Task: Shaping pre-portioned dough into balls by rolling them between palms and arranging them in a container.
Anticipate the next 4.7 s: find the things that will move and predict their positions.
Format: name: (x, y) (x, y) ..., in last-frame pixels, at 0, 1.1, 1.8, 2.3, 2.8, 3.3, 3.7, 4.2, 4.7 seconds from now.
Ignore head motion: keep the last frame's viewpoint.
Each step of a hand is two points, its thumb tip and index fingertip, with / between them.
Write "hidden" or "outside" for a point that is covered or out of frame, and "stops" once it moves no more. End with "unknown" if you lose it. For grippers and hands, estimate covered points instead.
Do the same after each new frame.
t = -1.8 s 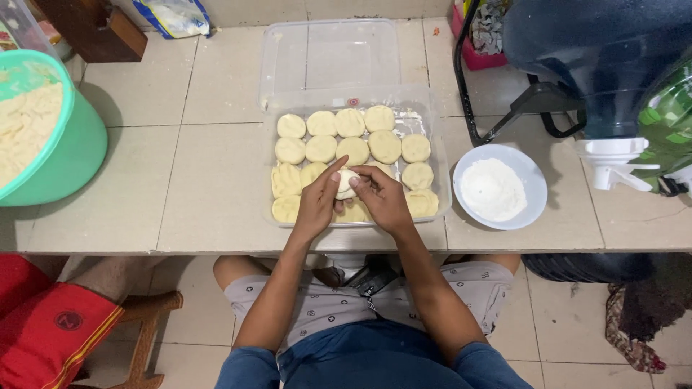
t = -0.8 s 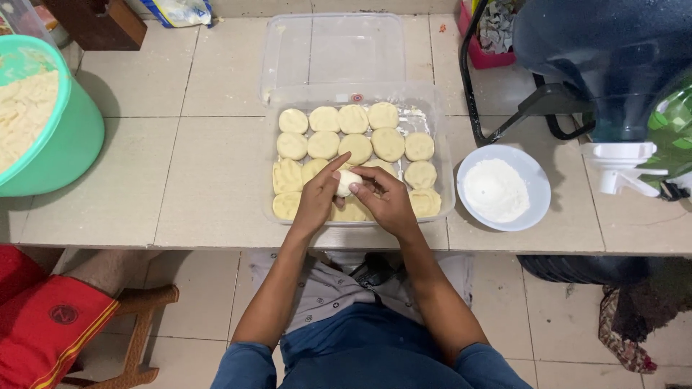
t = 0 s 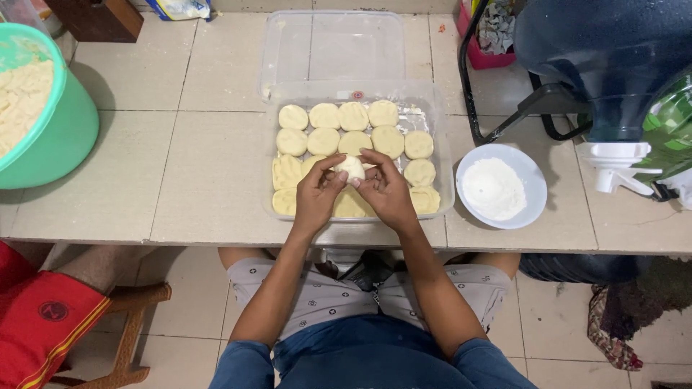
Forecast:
left hand: (346, 173)/(343, 158) (344, 172)/(345, 161) (344, 175)/(339, 156) (346, 175)/(347, 160) (343, 172)/(345, 167) (350, 171)/(351, 166) (352, 172)/(352, 165) (351, 174)/(354, 168) (350, 169)/(356, 162)
right hand: (355, 181)/(365, 151) (351, 185)/(354, 157) (347, 189)/(351, 155) (347, 188)/(352, 157) (347, 188)/(353, 158) (354, 183)/(356, 161) (356, 183)/(357, 162) (352, 187)/(354, 163) (352, 188)/(360, 156)

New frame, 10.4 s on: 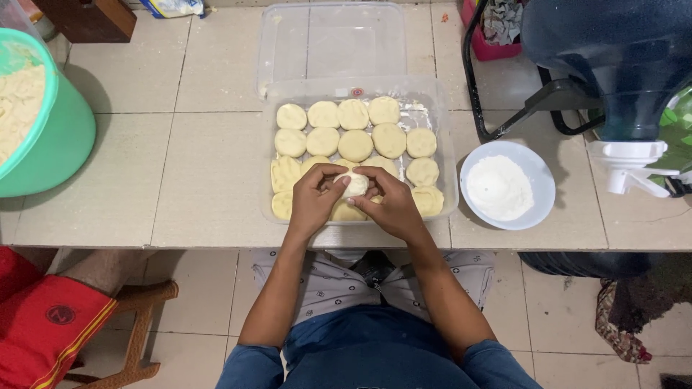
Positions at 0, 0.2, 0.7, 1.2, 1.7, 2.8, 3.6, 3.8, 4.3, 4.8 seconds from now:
left hand: (348, 179)/(343, 169) (350, 180)/(344, 172) (349, 178)/(346, 178) (345, 177)/(340, 170) (353, 181)/(343, 166) (350, 184)/(346, 163) (350, 185)/(351, 178) (352, 188)/(355, 172) (355, 189)/(357, 180) (345, 177)/(343, 173)

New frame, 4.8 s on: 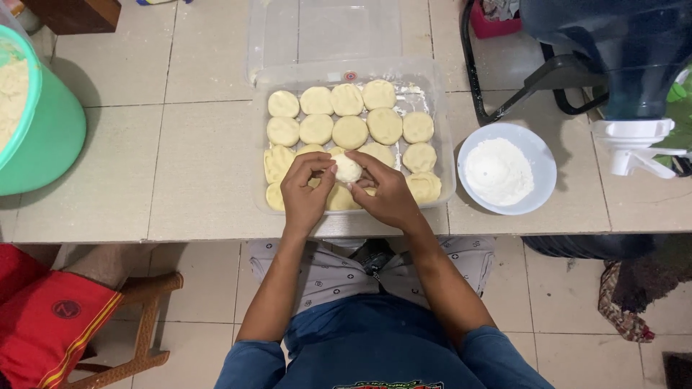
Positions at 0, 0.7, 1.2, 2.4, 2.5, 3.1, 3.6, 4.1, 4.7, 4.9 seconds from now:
pale dough ball: (347, 169) (345, 169) (355, 188) (341, 228) (369, 222) (368, 211) (333, 201) (344, 237) (363, 215) (349, 219)
left hand: (337, 166)/(334, 162) (352, 176)/(340, 152) (351, 198)/(347, 165) (294, 219)/(329, 134) (345, 271)/(357, 168) (351, 250)/(357, 174) (275, 175)/(299, 132) (305, 174)/(350, 126) (346, 223)/(349, 164) (320, 217)/(330, 155)
right hand: (351, 188)/(349, 156) (348, 186)/(351, 158) (370, 159)/(360, 135) (343, 292)/(362, 191) (390, 217)/(397, 132) (382, 188)/(379, 128) (337, 213)/(345, 176) (354, 239)/(364, 181) (390, 153)/(404, 97) (372, 169)/(376, 108)

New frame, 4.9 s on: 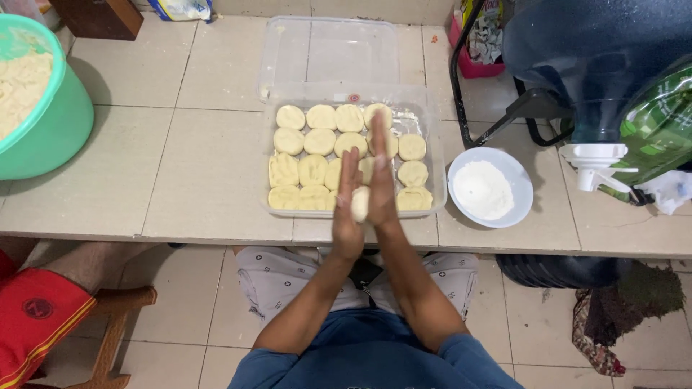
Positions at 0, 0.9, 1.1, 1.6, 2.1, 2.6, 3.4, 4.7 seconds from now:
pale dough ball: (360, 204) (351, 199) (354, 208) (366, 205) (387, 209) (346, 208) (390, 208) (371, 210)
left hand: (336, 197)/(344, 150) (315, 170)/(338, 127) (323, 163)/(331, 114) (324, 210)/(323, 148) (368, 216)/(383, 169) (309, 166)/(339, 126) (371, 214)/(383, 172) (330, 162)/(343, 125)
right hand: (385, 158)/(388, 110) (353, 199)/(347, 163) (365, 252)/(368, 189) (375, 198)/(366, 163) (398, 173)/(428, 124) (332, 247)/(348, 187) (401, 172)/(418, 129) (359, 218)/(366, 177)

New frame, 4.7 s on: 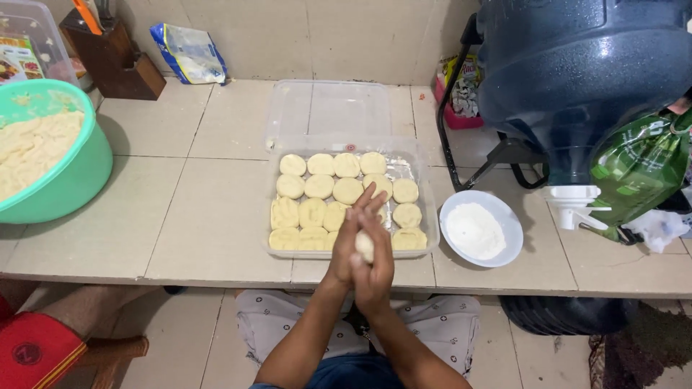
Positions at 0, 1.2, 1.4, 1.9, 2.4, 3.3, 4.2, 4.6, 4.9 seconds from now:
pale dough ball: (364, 247) (352, 242) (350, 244) (339, 235) (360, 194) (359, 209) (353, 207) (355, 213) (352, 214)
left hand: (325, 203)/(338, 171) (322, 228)/(336, 178) (313, 222)/(326, 178) (296, 200)/(309, 167) (345, 194)/(347, 188) (360, 209)/(356, 195) (351, 213)/(345, 199) stops
right hand: (353, 255)/(359, 217) (353, 256)/(365, 211) (343, 262)/(360, 217) (338, 254)/(348, 216) (360, 195)/(366, 175) (359, 210)/(360, 193) (354, 208)/(354, 193) (358, 210)/(355, 204) (354, 208)/(351, 204)

